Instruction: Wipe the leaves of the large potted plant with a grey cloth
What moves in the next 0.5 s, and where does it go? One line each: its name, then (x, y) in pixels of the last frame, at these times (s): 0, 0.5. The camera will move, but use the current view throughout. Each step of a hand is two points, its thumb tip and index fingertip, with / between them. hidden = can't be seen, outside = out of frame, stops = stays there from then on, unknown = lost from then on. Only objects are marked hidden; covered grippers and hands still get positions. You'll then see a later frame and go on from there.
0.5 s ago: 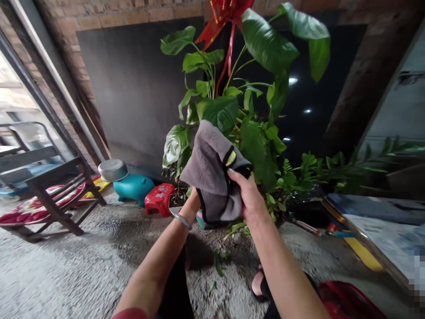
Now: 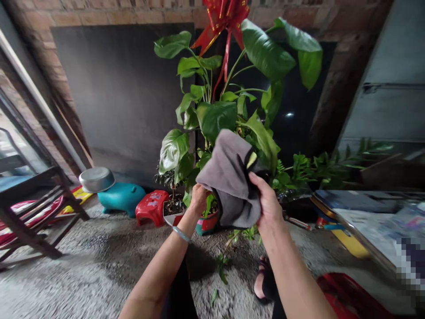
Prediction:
grey cloth: (232, 179) (244, 223)
left hand: (213, 180)/(209, 184) (186, 172)/(182, 179)
right hand: (249, 174)/(247, 171) (253, 212)/(251, 211)

